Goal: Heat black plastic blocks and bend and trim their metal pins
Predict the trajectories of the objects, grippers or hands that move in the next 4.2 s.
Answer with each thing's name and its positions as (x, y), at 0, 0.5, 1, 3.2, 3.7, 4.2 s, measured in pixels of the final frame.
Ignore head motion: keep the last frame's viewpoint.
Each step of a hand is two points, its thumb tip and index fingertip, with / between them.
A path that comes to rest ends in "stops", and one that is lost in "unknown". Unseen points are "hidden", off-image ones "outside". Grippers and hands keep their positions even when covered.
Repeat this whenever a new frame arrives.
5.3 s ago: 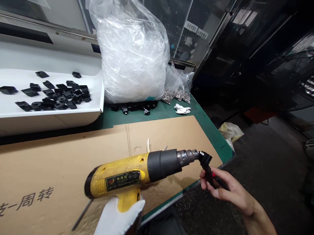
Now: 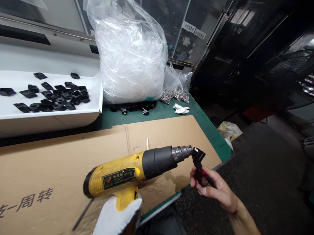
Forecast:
yellow heat gun: (129, 174) (128, 174) (128, 175) hidden (199, 127) (197, 133)
black and red cutting pliers: (200, 172) (200, 170) (202, 171) (225, 158) (217, 164) (210, 170)
black plastic block: (199, 155) (198, 154) (199, 156) (219, 144) (218, 149) (217, 154)
right hand: (202, 191)/(191, 172) (195, 180)/(192, 165) (196, 173)/(195, 161) (217, 157)/(224, 148) unknown

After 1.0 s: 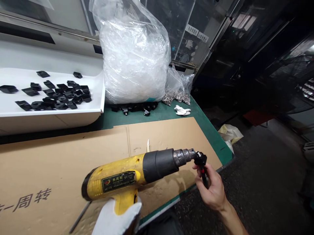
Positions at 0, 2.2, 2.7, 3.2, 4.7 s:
yellow heat gun: (128, 176) hidden (201, 130) (198, 135) (198, 135)
black and red cutting pliers: (204, 174) (227, 162) (219, 168) (212, 174) (156, 223)
black plastic block: (201, 159) (221, 147) (220, 152) (218, 157) (152, 198)
L-shaped metal hex key: (81, 216) (81, 216) (81, 216) (81, 216) outside
small metal pin: (199, 155) hidden hidden hidden (149, 195)
right hand: (197, 176)/(196, 164) (219, 161)/(226, 152) unknown

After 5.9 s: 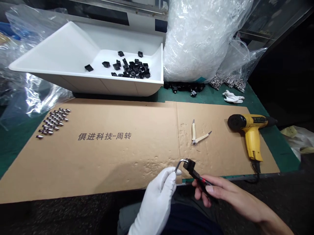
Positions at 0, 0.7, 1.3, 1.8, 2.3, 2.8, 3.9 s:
black and red cutting pliers: (201, 181) (204, 176) (207, 185) (205, 189) (203, 194) (205, 192) (196, 192)
black plastic block: (189, 165) (185, 163) (190, 170) (189, 174) (186, 178) (188, 177) (185, 175)
L-shaped metal hex key: (176, 168) (173, 168) (180, 178) (180, 176) (178, 178) (180, 176) (176, 175)
small metal pin: (186, 161) (181, 161) (187, 169) (186, 173) (185, 178) (186, 177) (182, 174)
left hand: (176, 175)/(179, 174) (173, 173)/(174, 173) (178, 183)/(181, 196) (178, 179)/(177, 199) (176, 181)/(174, 200) (178, 179)/(176, 199) (173, 187)/(177, 185)
right hand: (206, 186)/(194, 187) (213, 185)/(200, 171) (207, 199)/(200, 195) (204, 203)/(198, 197) (205, 214)/(199, 207) (208, 212)/(200, 205) (198, 215)/(193, 206)

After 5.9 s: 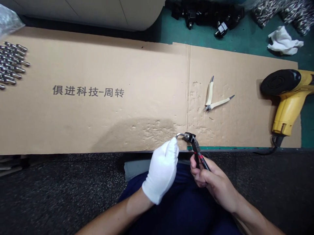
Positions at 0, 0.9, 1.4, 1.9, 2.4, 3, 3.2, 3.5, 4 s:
black and red cutting pliers: (199, 157) (192, 159) (196, 159) (203, 163) (212, 151) (209, 141) (210, 146) (212, 148) (210, 156)
black plastic block: (190, 138) (189, 138) (189, 138) (188, 144) (192, 135) (190, 128) (189, 132) (190, 134) (191, 137)
L-shaped metal hex key: (177, 136) (176, 138) (175, 138) (177, 139) (184, 124) (182, 119) (180, 118) (181, 121) (183, 129)
small metal pin: (187, 136) (186, 136) (185, 137) (184, 142) (190, 130) (187, 124) (187, 128) (188, 128) hidden
left hand: (175, 141)/(176, 155) (176, 141)/(178, 156) (172, 142)/(173, 157) (173, 145)/(177, 150) (174, 133)/(173, 129) (176, 125)/(170, 122) (171, 127)/(171, 121) (175, 126)/(173, 131) (185, 130)/(172, 151)
right hand: (197, 176)/(194, 169) (183, 176)/(185, 169) (192, 173)/(190, 170) (206, 175)/(206, 177) (217, 164)/(218, 165) (215, 153)/(216, 151) (219, 158)/(220, 157) (220, 165)/(212, 161) (218, 178)/(208, 169)

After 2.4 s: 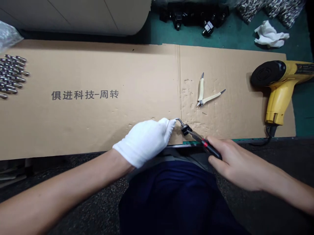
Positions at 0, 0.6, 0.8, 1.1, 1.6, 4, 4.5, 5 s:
black and red cutting pliers: (205, 144) (202, 134) (203, 139) (205, 141) (203, 148) (173, 30) (189, 120) (185, 126)
black plastic block: (186, 130) (183, 123) (183, 127) (183, 129) (184, 131) hidden hidden hidden
L-shaped metal hex key: (177, 120) (175, 115) (173, 114) (173, 117) (173, 123) hidden (158, 115) (149, 119)
small metal pin: (183, 125) (180, 120) (180, 123) (180, 123) hidden hidden (162, 113) (161, 106)
left hand: (167, 129)/(168, 126) (169, 121)/(164, 119) (164, 123)/(166, 118) (167, 122)/(167, 127) (175, 124)/(164, 144) unknown
right hand: (210, 155)/(211, 156) (209, 146)/(208, 144) (212, 150)/(212, 148) (213, 156)/(205, 153) (211, 168)/(201, 160) (176, 51)/(172, 53) (195, 130)/(188, 119) (184, 133)/(184, 139)

